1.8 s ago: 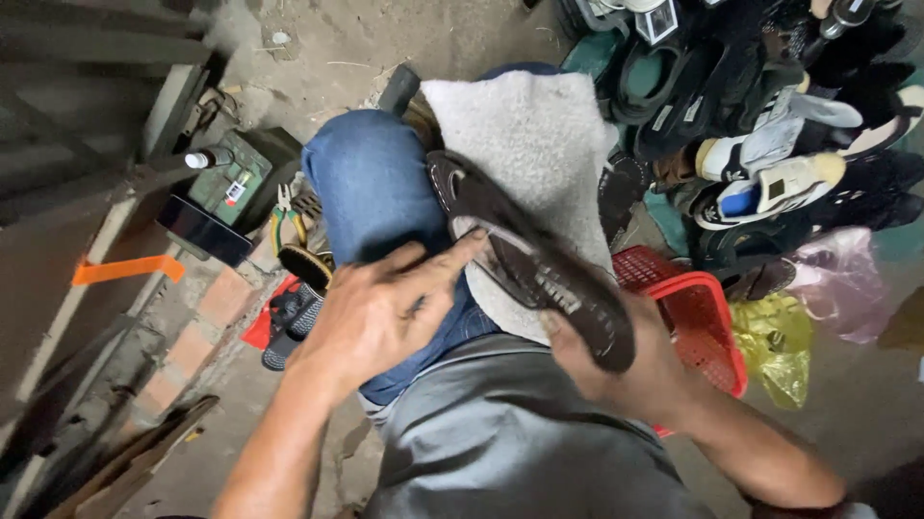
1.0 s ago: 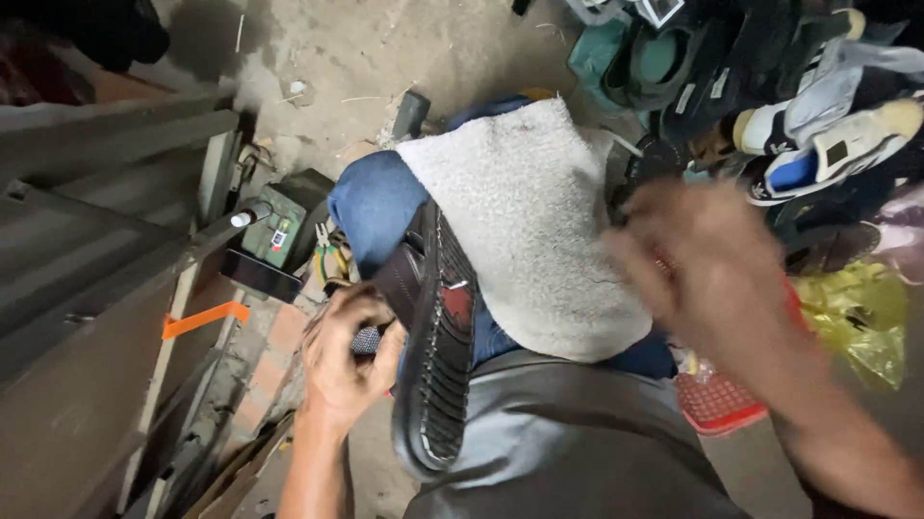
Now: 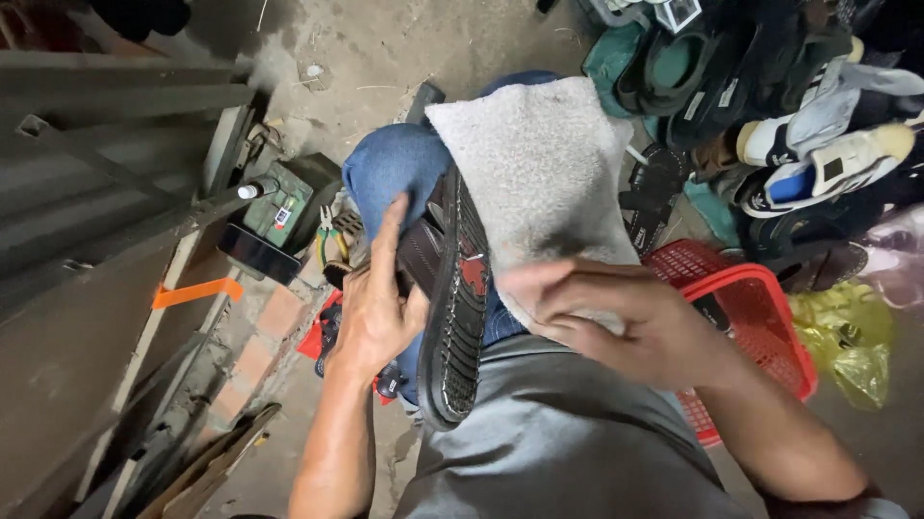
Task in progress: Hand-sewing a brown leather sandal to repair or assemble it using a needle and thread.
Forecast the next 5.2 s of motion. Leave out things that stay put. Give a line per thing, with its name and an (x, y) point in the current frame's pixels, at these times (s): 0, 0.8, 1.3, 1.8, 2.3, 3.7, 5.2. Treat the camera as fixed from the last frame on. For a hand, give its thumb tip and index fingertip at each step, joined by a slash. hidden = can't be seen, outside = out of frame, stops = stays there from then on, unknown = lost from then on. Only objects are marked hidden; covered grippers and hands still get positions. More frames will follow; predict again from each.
brown leather sandal: (450, 288) (456, 280) (460, 281) (414, 318) (452, 323) (498, 292) (455, 292)
sewing awl: (419, 293) (402, 282) (340, 329) (372, 321) (361, 330) (398, 317) (255, 379)
dark sewing thread: (541, 259) (504, 239) (406, 291) (434, 270) (412, 271) (435, 266) (420, 273)
left hand: (423, 278)/(400, 200) (443, 279)/(397, 193) (393, 329)/(341, 292) (401, 315)/(376, 291) (402, 333)/(374, 291) (415, 292)/(405, 282) (261, 352)/(254, 345)
right hand: (553, 323)/(540, 327) (518, 261)/(491, 252) (529, 300)/(496, 295) (409, 327)/(386, 291) (391, 287)/(401, 276) (504, 388)/(567, 381) (514, 283)/(524, 224)

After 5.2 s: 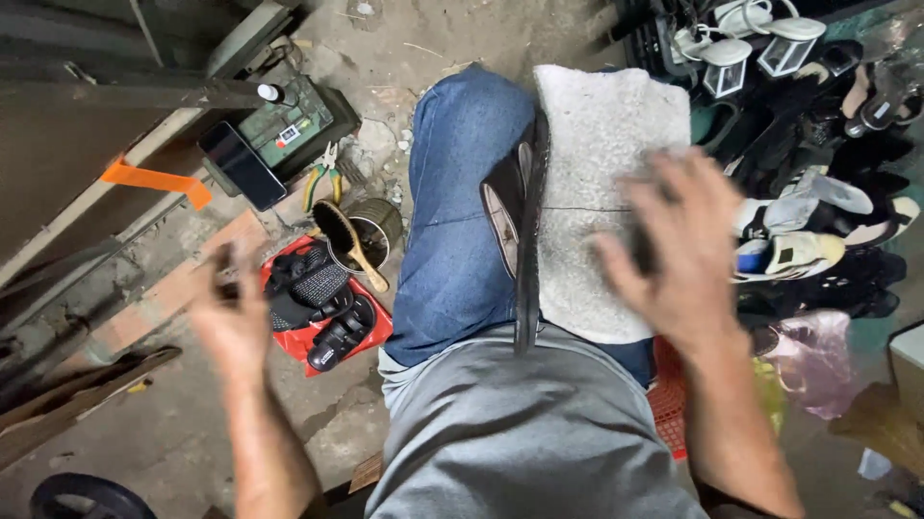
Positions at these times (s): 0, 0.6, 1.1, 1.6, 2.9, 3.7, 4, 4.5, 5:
brown leather sandal: (523, 231) (538, 237) (587, 231) (601, 230) (643, 212) (637, 214) (634, 215) (635, 198) (612, 221)
sewing awl: (227, 281) (490, 290) (556, 290) (585, 292) (570, 239) (573, 235) (561, 225) hidden hidden
dark sewing thread: (455, 219) (447, 244) (447, 244) (447, 244) (447, 244) (447, 244) hidden hidden hidden
left hand: (247, 252)/(234, 245) (511, 282)/(529, 248) (560, 287)/(583, 240) (584, 279)/(605, 246) (577, 267)/(605, 226) (580, 262)/(608, 212) (564, 255)/(603, 205) (545, 231)/(590, 197) (546, 238)/(587, 209)
right hand: (594, 233)/(617, 182) (783, 258)/(789, 293) (672, 353)/(657, 267) (669, 352)/(692, 385) (682, 252)/(667, 257) (668, 257)/(656, 254) (654, 278)/(645, 274) (629, 277)/(638, 216) (609, 302)/(635, 239)

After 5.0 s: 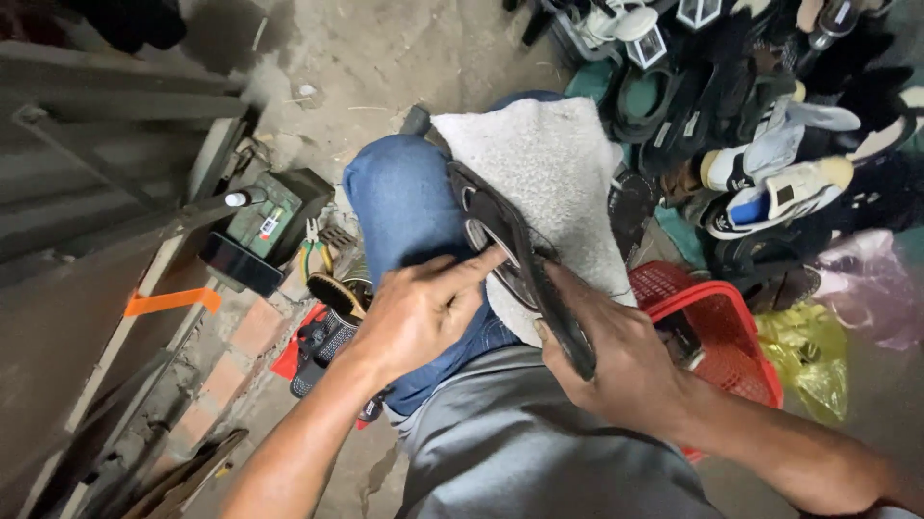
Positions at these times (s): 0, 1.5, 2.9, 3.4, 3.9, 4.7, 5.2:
brown leather sandal: (517, 262) (498, 397) hidden hidden hidden (441, 268) (447, 271)
left hand: (474, 286)/(503, 249) (454, 435)/(471, 399) (445, 253)/(471, 232) (452, 263)/(469, 230) (430, 262)/(443, 252) (424, 264)/(395, 239) (427, 262)/(402, 191)
right hand: (545, 335)/(549, 270) (514, 481)/(518, 422) unknown

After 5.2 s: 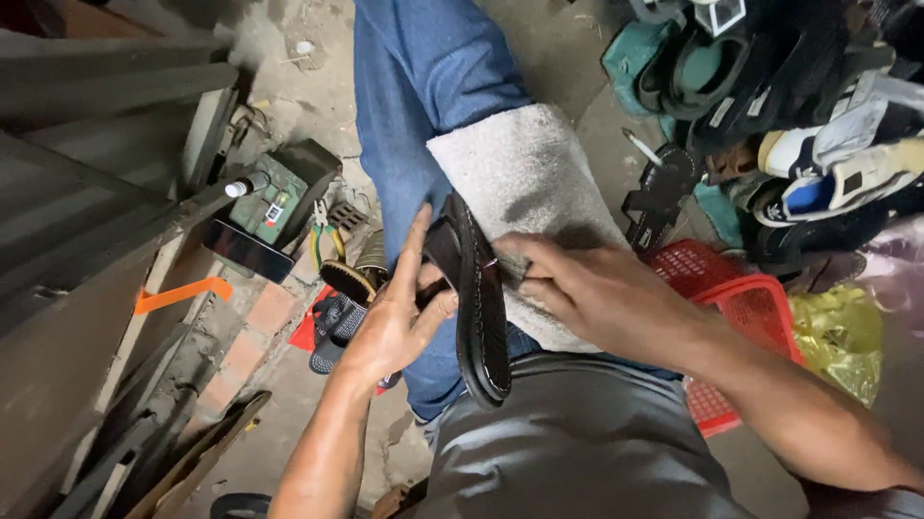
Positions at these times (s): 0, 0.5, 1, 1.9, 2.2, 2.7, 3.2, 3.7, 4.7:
brown leather sandal: (474, 296) (453, 304) (461, 280) (494, 295) (498, 291) (480, 267) (466, 264) (474, 270) (474, 270)
sewing awl: (430, 293) (405, 316) (403, 314) (443, 316) (437, 317) (439, 299) (345, 339) (408, 307) (410, 345)
dark sewing thread: (505, 257) (495, 283) (617, 287) (617, 287) (617, 287) (617, 287) (409, 302) (422, 293) (406, 303)
left hand: (453, 295)/(422, 212) (429, 304)/(387, 252) (434, 313)/(418, 317) (434, 316)/(445, 340) (447, 327)/(424, 314) (472, 299)/(460, 282) (382, 330)/(354, 348) (393, 309)/(420, 336) (383, 331)/(434, 345)
right hand: (523, 289)/(495, 245) (520, 292)/(496, 271) (509, 443)/(445, 331) (524, 359)/(501, 326) (529, 357)/(510, 324) (515, 351)/(486, 322) (493, 375)/(470, 307) (582, 342)/(549, 337) (425, 284)/(426, 286)

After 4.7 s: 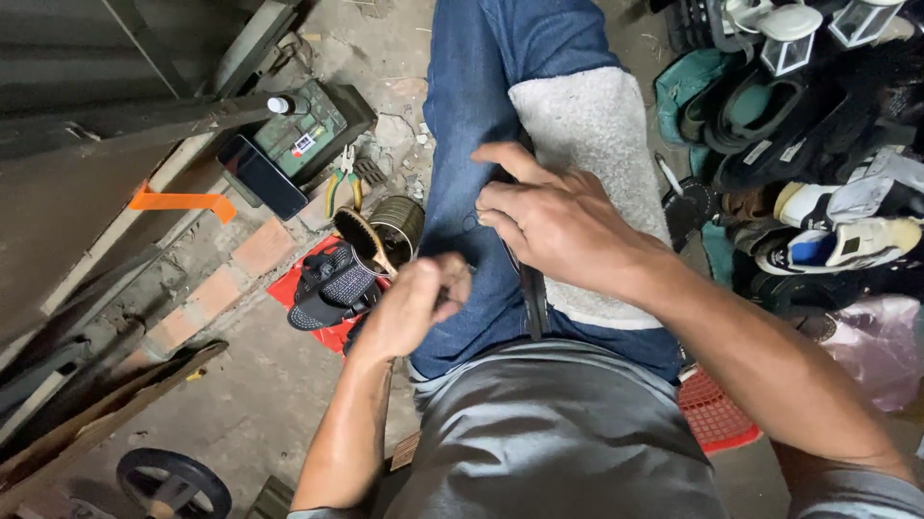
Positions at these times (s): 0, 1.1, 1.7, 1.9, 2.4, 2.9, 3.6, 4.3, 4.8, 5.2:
brown leather sandal: (531, 288) (574, 239) (573, 228) (568, 230) (524, 228) (524, 228) (563, 232) (586, 221) (676, 294) (723, 322)
sewing awl: (450, 281) (482, 254) (484, 268) (509, 269) (381, 332) (343, 299) (546, 295) (589, 293) (513, 404) (521, 339)
dark sewing thread: (474, 228) (521, 228) (518, 234) (508, 235) (485, 238) (465, 241) (448, 251) stops
left hand: (434, 257)/(468, 291) (515, 233)/(495, 249) (498, 256)/(510, 246) (500, 259)/(513, 246) (404, 335)/(408, 331) (357, 291)/(342, 258) (548, 288)/(558, 249) (578, 291)/(586, 247) (528, 392)/(550, 376) (505, 377)/(521, 342)
right hand: (488, 219)/(485, 224) (611, 287)/(660, 291) (608, 287)/(654, 299) (599, 292)/(651, 302) (710, 245)/(703, 248) (602, 225)/(619, 187) (601, 339)/(604, 254) (618, 332)/(620, 277) (732, 423)/(703, 414) (790, 473)/(743, 466)

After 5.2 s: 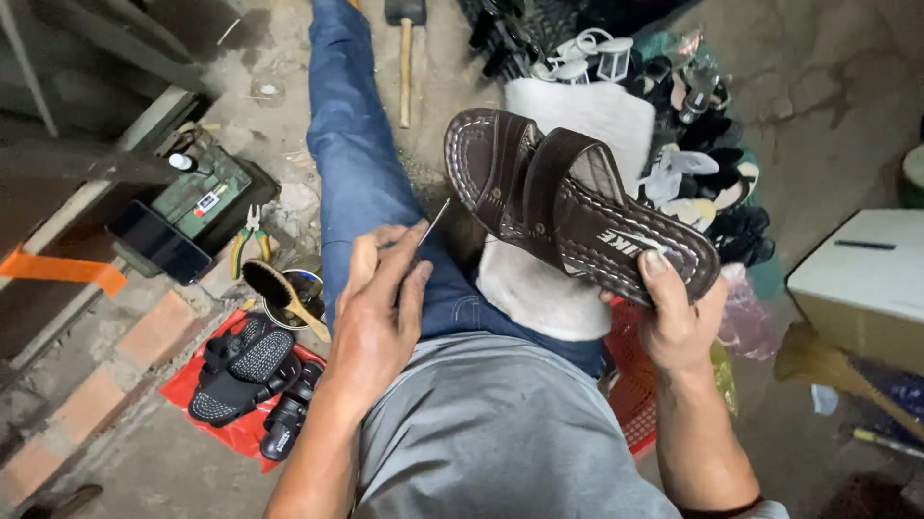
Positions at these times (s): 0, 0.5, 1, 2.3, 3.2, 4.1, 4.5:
brown leather sandal: (577, 205) (567, 206) (556, 221) (538, 205) (534, 192) (532, 193) (517, 215)
sewing awl: (430, 228) (533, 242) (565, 262) (503, 226) (477, 190) (484, 189) hidden
left hand: (425, 269)/(431, 231) (560, 252)/(574, 229) (578, 279)/(599, 246) (516, 242)/(535, 192) (489, 212)/(508, 167) (498, 217)/(510, 165) (474, 205)/(499, 170)
right hand: (639, 256)/(617, 279) (620, 237)/(608, 245) (626, 253)/(617, 256) (609, 205)/(600, 216) (589, 189)/(585, 195) (591, 185)/(584, 193) (551, 223)/(547, 191)

